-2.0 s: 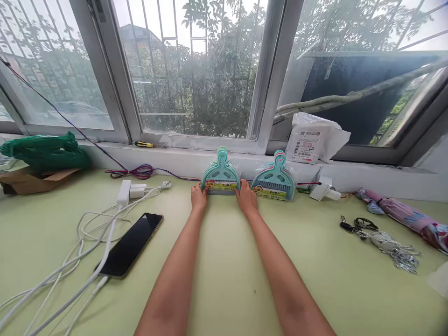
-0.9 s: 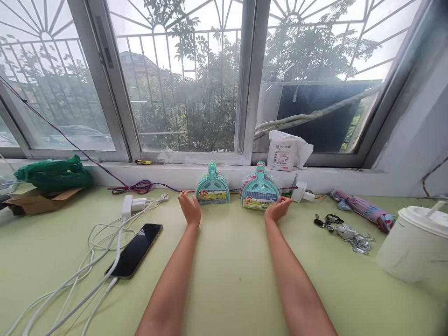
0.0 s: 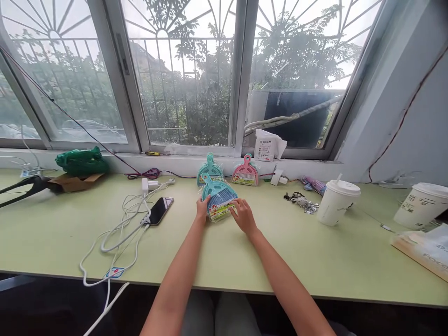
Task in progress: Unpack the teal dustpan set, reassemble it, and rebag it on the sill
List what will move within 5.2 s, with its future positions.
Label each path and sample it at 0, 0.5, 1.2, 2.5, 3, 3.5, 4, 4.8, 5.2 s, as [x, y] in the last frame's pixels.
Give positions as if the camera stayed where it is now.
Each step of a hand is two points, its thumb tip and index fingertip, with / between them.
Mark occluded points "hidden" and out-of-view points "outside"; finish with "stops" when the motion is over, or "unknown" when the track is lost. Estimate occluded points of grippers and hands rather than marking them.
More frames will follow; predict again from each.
teal dustpan: [218, 197] [219, 196] [218, 195] [222, 202] [224, 212] [242, 199] [230, 204] [225, 206] [212, 217]
teal hand brush with blue bristles: [218, 194] [219, 194] [218, 193] [222, 200] [224, 211] [242, 198] [230, 203] [258, 201] [253, 220]
colorful paper label strip: [223, 209] [224, 208] [226, 211] [277, 216] stops
clear plastic bag: [220, 200] [220, 199] [219, 200] [219, 198] [213, 196] [161, 191] [162, 196] stops
left hand: [210, 194]/[209, 194] [210, 195]/[209, 194] [208, 194]/[207, 195] [203, 198]/[206, 196] [204, 191]/[200, 188] [175, 191]/[174, 192] [216, 191]/[219, 193] [212, 195]/[216, 199] [206, 205]/[201, 205]
right hand: [229, 208]/[227, 205] [229, 211]/[229, 213] [234, 209]/[241, 202] [233, 204]/[236, 202] [238, 208]/[236, 202] [254, 204]/[256, 203] [242, 205]/[243, 200] [260, 191]/[253, 197] [253, 210]/[257, 211]

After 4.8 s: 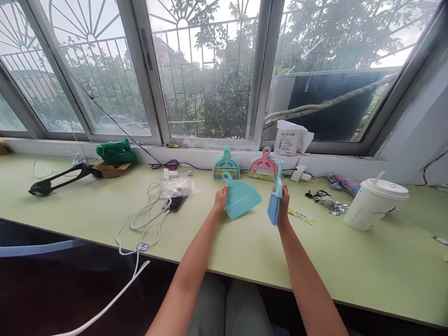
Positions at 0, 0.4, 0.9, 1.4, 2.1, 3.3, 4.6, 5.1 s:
teal dustpan: [240, 198] [227, 208] [239, 206] [266, 212] [267, 202] [233, 189] [252, 190] [254, 192]
teal hand brush with blue bristles: [276, 196] [268, 215] [269, 212] [264, 211] [260, 202] [233, 189] [251, 188] [253, 190]
colorful paper label strip: [301, 216] [301, 216] [301, 216] [301, 216] [301, 216] [262, 203] [261, 197] [261, 198]
clear plastic bag: [178, 187] [178, 187] [178, 187] [178, 187] [178, 187] [178, 187] [178, 187] [204, 191]
left hand: [228, 187]/[232, 191] [221, 196]/[216, 195] [228, 199]/[227, 200] [243, 204]/[249, 200] [255, 199]/[256, 195] [228, 189]/[225, 186] [234, 190]/[234, 189] [225, 198]/[224, 188]
right hand: [279, 185]/[271, 191] [270, 204]/[273, 205] [264, 203]/[266, 203] [255, 205]/[256, 206] [263, 192]/[262, 192] [258, 204]/[256, 200] [259, 198]/[263, 195] [261, 198]/[265, 195]

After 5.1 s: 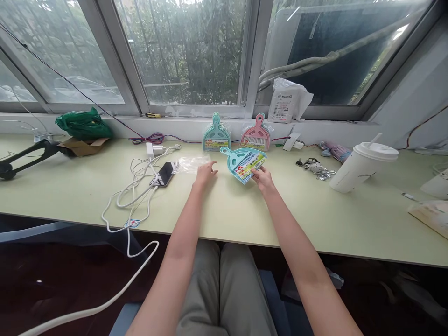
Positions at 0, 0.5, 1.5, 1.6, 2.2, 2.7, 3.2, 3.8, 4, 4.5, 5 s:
teal dustpan: [244, 163] [244, 164] [236, 171] [233, 172] [238, 162] [243, 157] [243, 156] [249, 154] [250, 153] [253, 152] [236, 156]
teal hand brush with blue bristles: [243, 161] [243, 162] [236, 170] [233, 171] [238, 160] [241, 155] [243, 154] [248, 152] [249, 151] [251, 150] [235, 154]
colorful paper label strip: [251, 167] [251, 168] [245, 171] [241, 172] [245, 165] [249, 160] [249, 161] [254, 158] [254, 158] [256, 156] [241, 160]
clear plastic bag: [192, 165] [204, 169] [203, 166] [204, 165] [223, 145] [229, 145] [231, 142] [236, 143] [238, 147] [241, 146] [223, 159]
left hand: [215, 172]/[213, 162] [202, 167]/[205, 166] [213, 165]/[210, 160] [217, 164]/[215, 160] [219, 155]/[218, 155] [231, 158]/[235, 159] [230, 158]/[234, 157] [243, 162]/[241, 159] [248, 168]/[240, 162] [250, 171]/[247, 161] [212, 149]/[229, 147]
right hand: [251, 169]/[255, 166] [252, 170]/[256, 166] [246, 174]/[249, 168] [242, 174]/[245, 168] [244, 168]/[247, 165] [249, 164]/[252, 162] [248, 164]/[252, 161] [252, 162]/[255, 158] [252, 162]/[256, 160] [256, 160]/[260, 158] [244, 164]/[244, 161]

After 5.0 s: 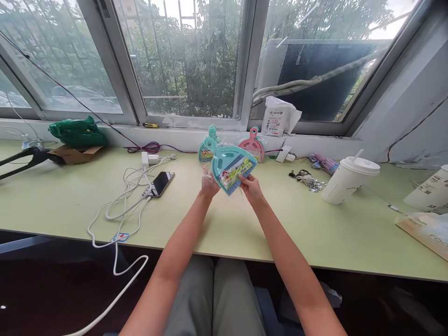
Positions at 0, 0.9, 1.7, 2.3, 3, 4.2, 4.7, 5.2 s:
teal dustpan: [232, 167] [231, 165] [233, 162] [222, 166] [223, 172] [233, 180] [243, 173] [235, 169]
teal hand brush with blue bristles: [230, 165] [230, 163] [233, 160] [222, 164] [222, 169] [232, 176] [243, 170] [236, 166]
colorful paper label strip: [237, 172] [235, 172] [236, 168] [225, 172] [225, 176] [234, 184] [242, 177] [234, 175]
clear plastic bag: [218, 171] [226, 167] [232, 169] [225, 173] [224, 176] [232, 182] [242, 173] [235, 170]
left hand: [208, 160]/[224, 159] [208, 160]/[222, 162] [222, 170]/[221, 168] [213, 170]/[212, 168] [213, 173]/[213, 171] [227, 187]/[226, 181] [232, 182]/[231, 170] [220, 176]/[209, 161]
right hand: [239, 175]/[239, 172] [237, 177]/[237, 174] [242, 175]/[242, 183] [249, 183]/[240, 178] [248, 181]/[243, 178] [250, 180]/[252, 179] [256, 179]/[257, 178] [247, 176]/[250, 172]

